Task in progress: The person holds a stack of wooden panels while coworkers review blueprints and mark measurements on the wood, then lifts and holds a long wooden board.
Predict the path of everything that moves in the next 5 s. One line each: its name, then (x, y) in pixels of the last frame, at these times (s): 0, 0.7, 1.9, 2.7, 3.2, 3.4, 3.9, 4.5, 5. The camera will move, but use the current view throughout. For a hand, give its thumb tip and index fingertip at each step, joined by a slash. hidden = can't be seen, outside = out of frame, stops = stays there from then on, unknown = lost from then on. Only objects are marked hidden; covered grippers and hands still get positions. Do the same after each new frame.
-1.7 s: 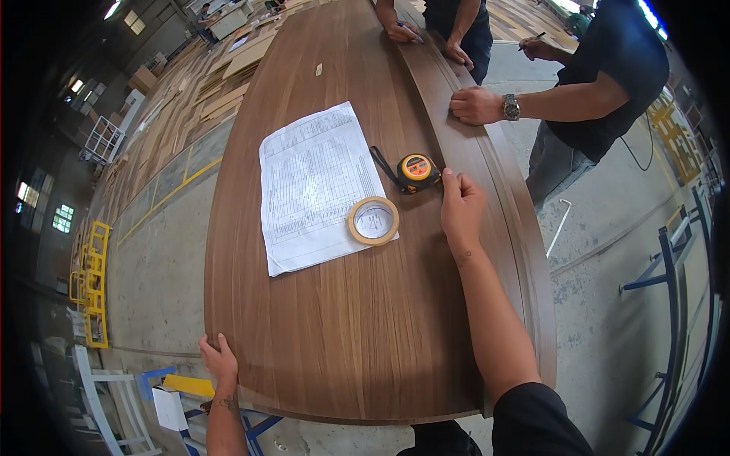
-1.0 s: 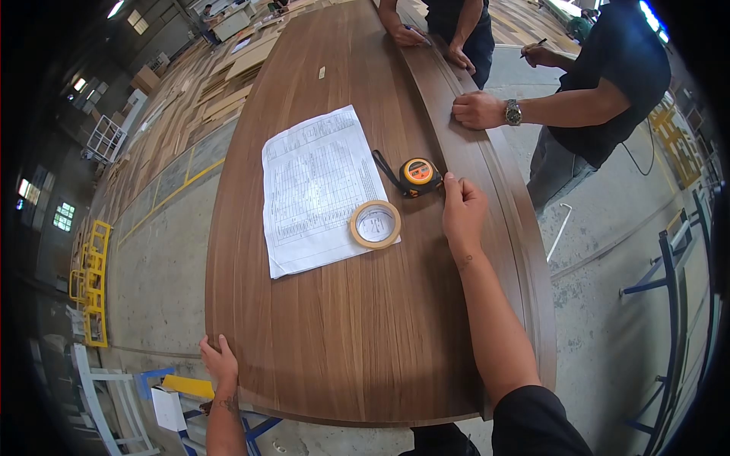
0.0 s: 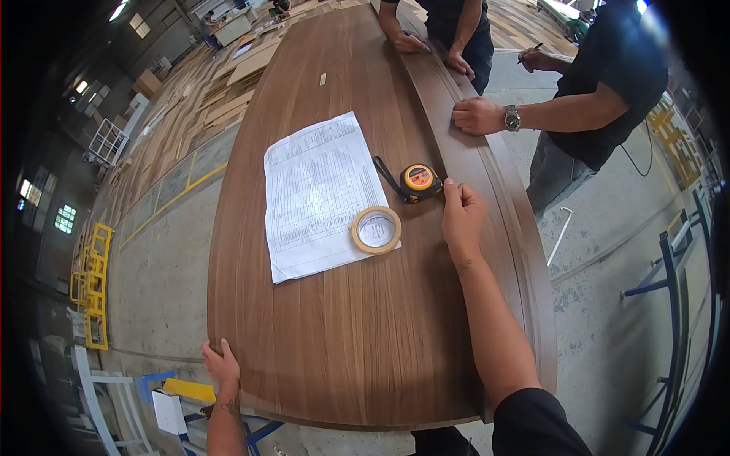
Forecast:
right hand: (449, 181)/(458, 210) (472, 186)/(471, 210) (498, 357)/(534, 338) stops

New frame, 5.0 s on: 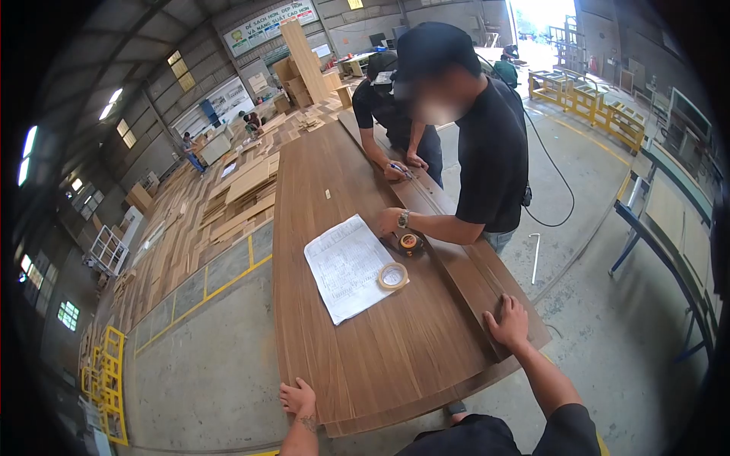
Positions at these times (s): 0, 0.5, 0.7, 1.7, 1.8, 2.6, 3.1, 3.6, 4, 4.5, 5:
right hand: (488, 315)/(507, 295) (489, 316)/(507, 295) (489, 316)/(507, 295) (488, 317)/(507, 295) (488, 317)/(507, 296) (476, 326)/(505, 294) (477, 327)/(505, 294) (468, 335)/(497, 302) stops

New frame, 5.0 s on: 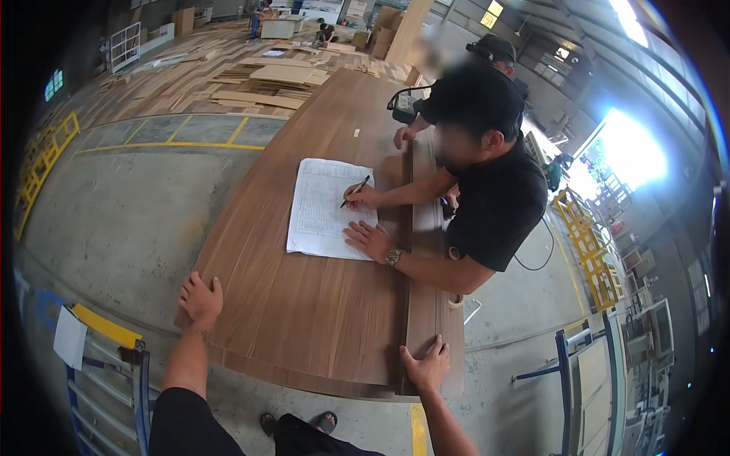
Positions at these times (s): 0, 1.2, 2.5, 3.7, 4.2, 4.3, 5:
right hand: (403, 350)/(443, 337) (406, 351)/(443, 337) (405, 348)/(440, 336) (419, 344)/(444, 342) stops

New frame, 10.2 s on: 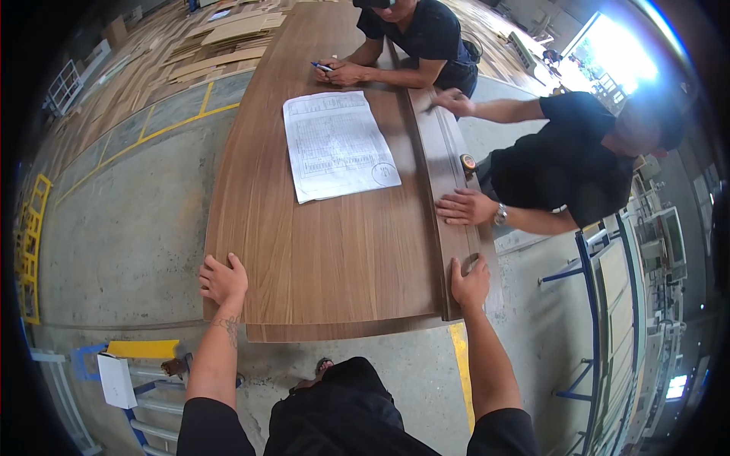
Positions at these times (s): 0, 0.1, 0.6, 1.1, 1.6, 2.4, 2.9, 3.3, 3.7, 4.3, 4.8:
long narrow wooden board: (440, 154) (440, 154) (440, 154) (440, 154) (440, 154) (441, 177) (430, 179) (437, 216) (452, 260) (446, 231) (439, 254)
left hand: (230, 257)/(207, 259) (230, 257)/(207, 259) (230, 258)/(208, 260) (232, 258)/(210, 259) (230, 259)/(208, 260) (243, 266)/(213, 261) (331, 411)/(315, 402) (367, 406)/(364, 402) (415, 355)/(412, 351) (443, 337)/(441, 339) (443, 352)/(437, 347)
right hand: (457, 261)/(481, 255) (456, 261)/(481, 255) (455, 268)/(464, 265) (462, 262)/(481, 262) (460, 262)/(480, 261) (437, 275)/(474, 253) (425, 301)/(460, 275) (429, 352)/(462, 325) (438, 415)/(469, 388) (455, 406)/(479, 393) (468, 395)/(454, 404)

